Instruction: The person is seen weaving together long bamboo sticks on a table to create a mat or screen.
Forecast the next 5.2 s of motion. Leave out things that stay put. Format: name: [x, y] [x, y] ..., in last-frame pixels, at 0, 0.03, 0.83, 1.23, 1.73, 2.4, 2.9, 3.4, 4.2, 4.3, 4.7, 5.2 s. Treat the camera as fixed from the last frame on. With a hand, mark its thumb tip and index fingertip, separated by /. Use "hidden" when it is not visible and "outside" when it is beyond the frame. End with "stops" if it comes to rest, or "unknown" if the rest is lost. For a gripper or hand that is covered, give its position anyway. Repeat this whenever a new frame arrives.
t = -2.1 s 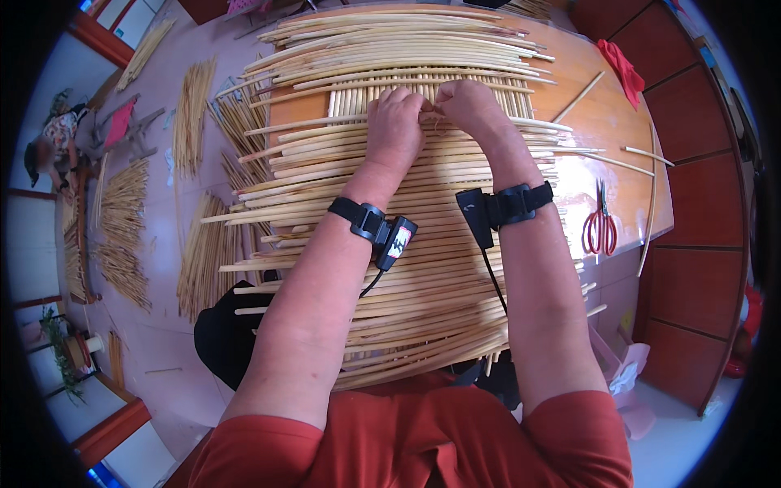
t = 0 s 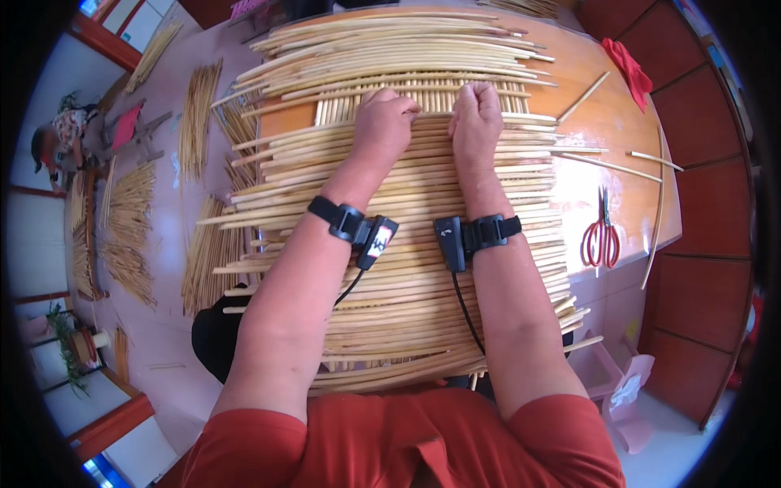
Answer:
long bamboo stick: [421, 87] [421, 87] [409, 107] [411, 107] [404, 107] [410, 105] [410, 106] [410, 105] [413, 106] [411, 105] [410, 109] [405, 113]
right hand: [458, 88]/[457, 96] [453, 91]/[454, 97] [434, 90]/[436, 94] [453, 90]/[449, 96] [451, 87]/[452, 88] [429, 117]/[434, 120] [431, 117]/[434, 123] unknown

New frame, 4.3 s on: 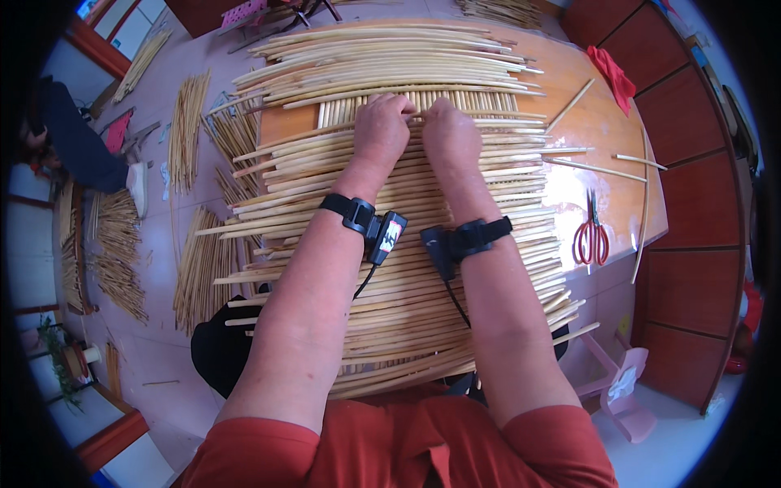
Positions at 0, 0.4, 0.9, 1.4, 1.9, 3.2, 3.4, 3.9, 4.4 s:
mat of strung bamboo sticks: [405, 240] [405, 240] [405, 240] [405, 240] [405, 240] [417, 235] [411, 234] [408, 247] [421, 249]
long bamboo stick: hidden hidden hidden hidden hidden [484, 337] [466, 332] [469, 355] [467, 364]
left hand: [409, 115]/[410, 112] [407, 118]/[410, 113] [401, 119]/[412, 115] [408, 118]/[421, 116] [415, 119]/[424, 109] [323, 366]/[351, 349] [322, 366]/[348, 346] [324, 367]/[341, 375] [396, 374]/[409, 348]
right hand: [435, 108]/[438, 115] [432, 106]/[428, 111] [426, 76]/[427, 83] [440, 72]/[436, 77] [453, 73]/[449, 74] [418, 361]/[433, 321] [421, 354]/[417, 336] [425, 372]/[416, 368] [427, 380]/[418, 375]

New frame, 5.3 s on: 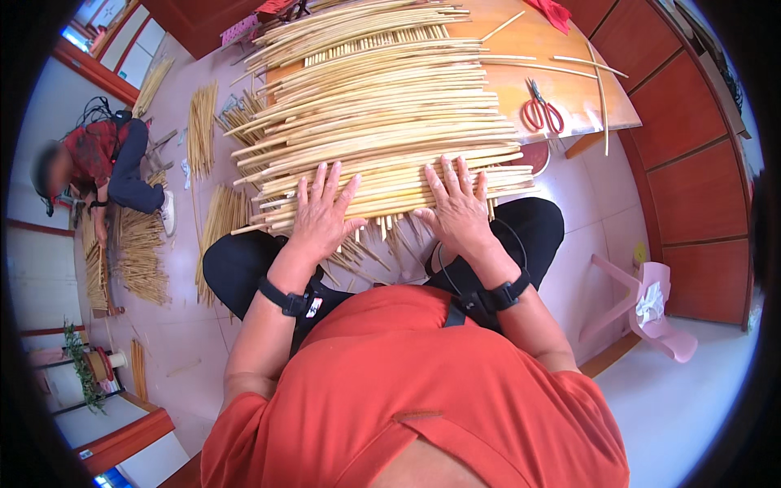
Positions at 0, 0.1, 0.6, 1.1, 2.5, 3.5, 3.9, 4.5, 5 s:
mat of strung bamboo sticks: [381, 120] [380, 114] [380, 104] [376, 105] [381, 115] stops
left hand: [362, 216]/[356, 172] [360, 203]/[355, 160] [345, 144]/[330, 114] [343, 147]/[328, 118] [401, 122]/[385, 95] [398, 56]/[383, 38] stops
right hand: [416, 205]/[430, 162] [415, 192]/[428, 151] [438, 150]/[442, 122] unknown

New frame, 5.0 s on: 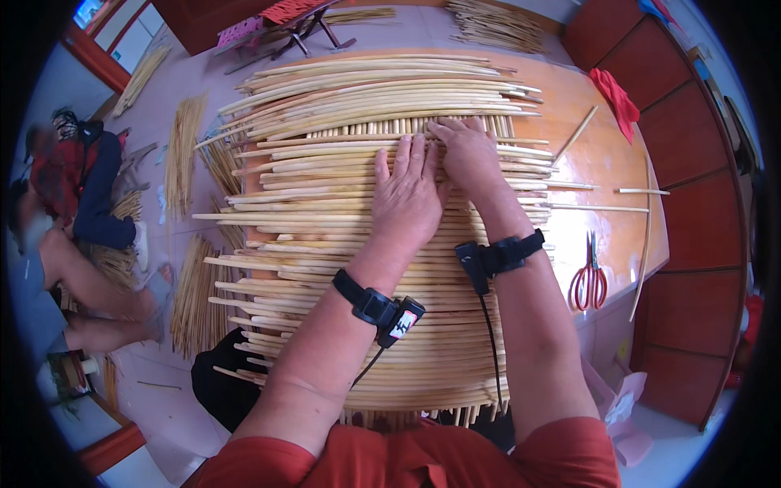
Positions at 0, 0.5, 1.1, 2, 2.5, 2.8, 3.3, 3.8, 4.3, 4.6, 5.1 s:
long bamboo stick: hidden hidden hidden hidden hidden hidden hidden [409, 119] [409, 138] stops
thin metal needle: hidden hidden hidden hidden hidden hidden [463, 103] [434, 116] [426, 108] [421, 103] [444, 107]
left hand: [443, 178]/[429, 141] [441, 181]/[426, 145] [425, 180]/[417, 140] [398, 176]/[384, 140] [406, 159]/[405, 135] [408, 148]/[421, 133] [411, 158]/[415, 142] [382, 122]/[389, 113] [391, 137]/[398, 128] [396, 140]/[400, 133] [410, 140]/[412, 141]
right hand: [442, 143]/[431, 124] [440, 149]/[428, 129] [440, 156]/[432, 136] [433, 138]/[434, 131] [436, 111]/[431, 120] [439, 100]/[434, 106] [455, 116]/[451, 125] [442, 119]/[442, 118] [431, 119]/[434, 114] [432, 119]/[435, 116] [448, 118]/[451, 122]

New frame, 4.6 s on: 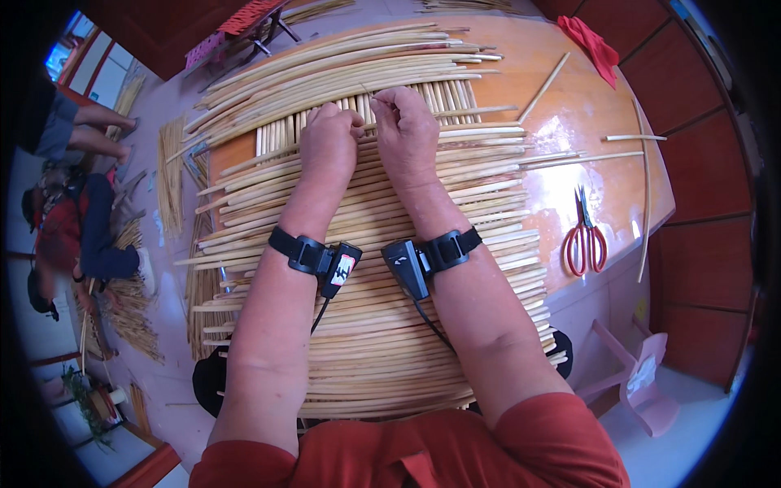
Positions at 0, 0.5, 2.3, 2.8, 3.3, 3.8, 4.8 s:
thin metal needle: [366, 89] [396, 86] [388, 139] hidden hidden hidden [385, 88]
left hand: [356, 130]/[358, 122] [368, 128]/[370, 129] [371, 129]/[370, 130] [364, 130]/[364, 129] [370, 130]/[368, 128] [369, 130]/[367, 126] [362, 128]/[375, 125]
right hand: [381, 103]/[384, 100] [402, 97]/[407, 101] [400, 144]/[404, 148] [392, 147]/[397, 149] [389, 131]/[396, 134] [384, 117]/[386, 122] [389, 75]/[387, 83]

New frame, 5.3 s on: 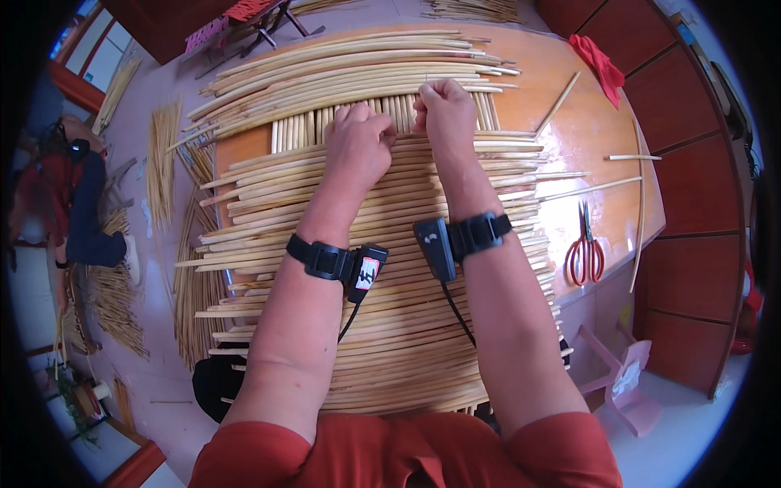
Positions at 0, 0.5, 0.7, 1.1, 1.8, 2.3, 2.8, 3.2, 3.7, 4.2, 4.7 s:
long bamboo stick: hidden [365, 94] [367, 101] [380, 111] [387, 118] [389, 118] [388, 116] [391, 116] [390, 112] [386, 121] [375, 123]
thin metal needle: [426, 78] hidden hidden hidden hidden hidden hidden hidden hidden hidden [409, 61]
left hand: [387, 137]/[390, 134] [373, 117]/[373, 95] [361, 116]/[364, 92] [370, 113]/[377, 107] [383, 120]/[381, 117] [385, 118]/[383, 117] [383, 116]/[381, 115] [391, 115]/[388, 112] [389, 111]/[391, 109] [383, 120]/[392, 114] [373, 121]/[380, 129]
right hand: [425, 87]/[421, 92] [436, 102]/[433, 105] [421, 104]/[419, 106] [421, 104]/[419, 107] [416, 120]/[422, 125] [413, 130]/[416, 134] [411, 129]/[414, 133] [409, 120]/[414, 125] [409, 107]/[412, 107] [403, 74]/[404, 78] [411, 65]/[406, 77]

